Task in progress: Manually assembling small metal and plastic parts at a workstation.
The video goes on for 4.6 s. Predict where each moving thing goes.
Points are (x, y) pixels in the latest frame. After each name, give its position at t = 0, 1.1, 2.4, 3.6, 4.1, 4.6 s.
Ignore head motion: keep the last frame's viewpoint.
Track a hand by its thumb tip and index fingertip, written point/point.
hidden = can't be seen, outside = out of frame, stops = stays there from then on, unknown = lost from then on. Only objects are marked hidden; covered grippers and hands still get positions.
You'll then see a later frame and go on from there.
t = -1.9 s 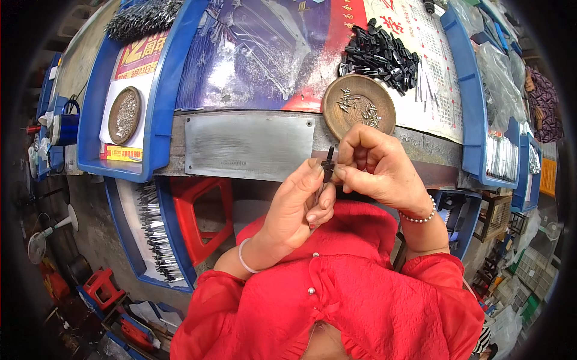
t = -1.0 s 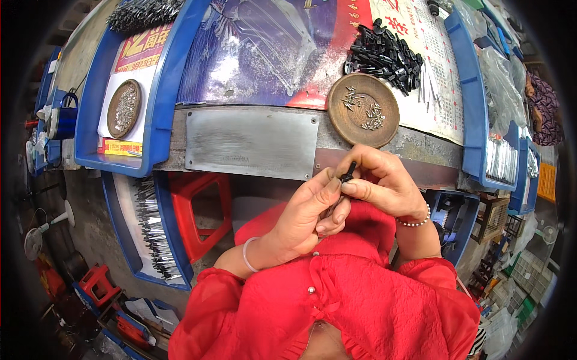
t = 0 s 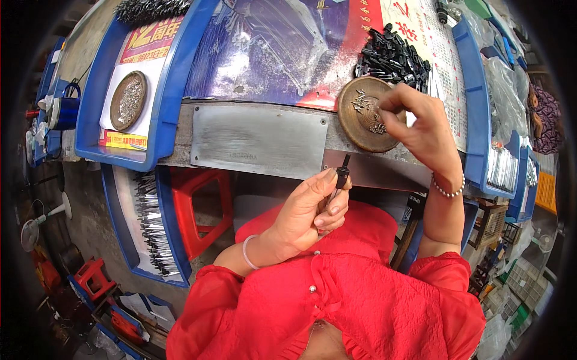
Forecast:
clear pen with black clip: (339, 184) (341, 178) (348, 193) (275, 4) outside outside
left hand: (327, 172)/(348, 184) (327, 173)/(339, 179) (334, 182)/(348, 203) (244, 136)/(230, 106) (261, 144)/(247, 119) (263, 141)/(252, 117)
right hand: (387, 115)/(389, 111) (351, 177)/(341, 158) (356, 171)/(342, 184) (301, 12)/(303, 3) outside (269, 32)/(265, 22)

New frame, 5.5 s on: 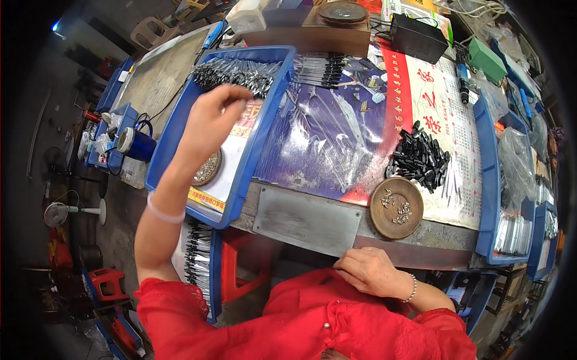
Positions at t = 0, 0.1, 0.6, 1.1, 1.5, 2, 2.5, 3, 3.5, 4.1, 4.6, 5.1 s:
bunch of white pen refills: hidden hidden hidden hidden hidden hidden (245, 60) (345, 152) (340, 166) stops
left hand: (242, 104)/(248, 98) (244, 78)/(249, 73) (250, 64)/(239, 60) (246, 70)/(239, 66) (242, 72)/(238, 70) (241, 71)/(240, 70) (230, 68)/(233, 62) (320, 166)/(338, 142) (330, 165)/(326, 143) (259, 66)/(254, 64) (272, 78)/(263, 72) (267, 79)/(261, 74)

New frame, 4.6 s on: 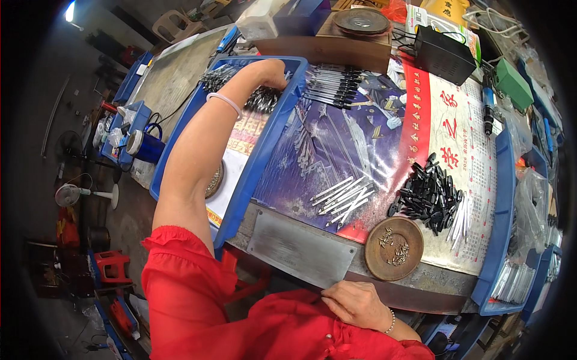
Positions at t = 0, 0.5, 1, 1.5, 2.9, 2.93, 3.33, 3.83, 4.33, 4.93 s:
small bunch of white pen refills: hidden hidden (281, 79) (308, 102) (327, 181) stops
red pen refill: hidden hidden hidden hidden (321, 252) (324, 260) (347, 302) (349, 299) (331, 300) (321, 293)
left hand: (282, 90)/(274, 82) (277, 89)/(273, 83) (268, 81)/(271, 77) (284, 110)/(289, 103) (315, 263)/(324, 244) (318, 273)/(329, 255) (336, 305)/(346, 297) (338, 312)/(351, 301) (329, 310)/(340, 302) (324, 297)/(340, 299)
right hand: (328, 301)/(329, 295) (327, 301)/(330, 296) (327, 299)/(329, 294) (331, 294)/(333, 290) (335, 295)/(336, 291) (336, 297)/(337, 292) (342, 309)/(344, 299) (370, 201)/(367, 191) (360, 155)/(355, 151) (348, 220)/(349, 211)

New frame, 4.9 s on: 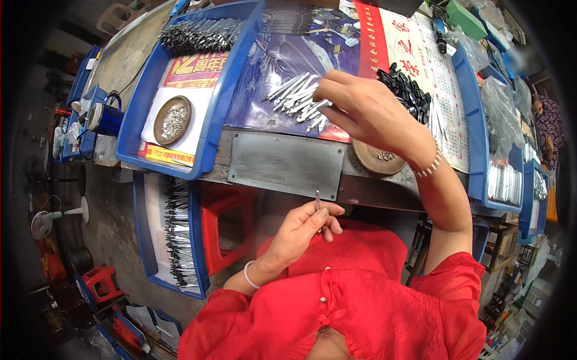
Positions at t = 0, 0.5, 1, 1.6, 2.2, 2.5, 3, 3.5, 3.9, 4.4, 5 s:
red pen refill: (318, 209) (333, 215) (338, 222) (339, 223) (341, 192) (340, 215) (340, 221) (338, 221) (336, 220) (329, 214) (334, 211)
white pen refill: hidden hidden hidden hidden (356, 197) (353, 225) (355, 233) (352, 232) (350, 233) (344, 219) (359, 229)
left hand: (324, 210)/(340, 211) (341, 220)/(353, 213) (347, 229)/(357, 225) (352, 229)/(361, 231) (352, 196)/(364, 204) (351, 217)/(359, 225) (354, 228)/(358, 234) (353, 231)/(356, 230) (354, 228)/(352, 229) (347, 221)/(345, 226) (329, 214)/(339, 213)
right hand: (329, 110)/(327, 100) (449, 124)/(450, 119) (444, 110)/(441, 99) (452, 119)/(451, 111) (362, 234)/(365, 225) (369, 217)/(366, 208) (361, 217)/(360, 217) (358, 216)/(355, 216) (354, 216)/(350, 214) (355, 253)/(346, 242) (356, 232)/(355, 222)

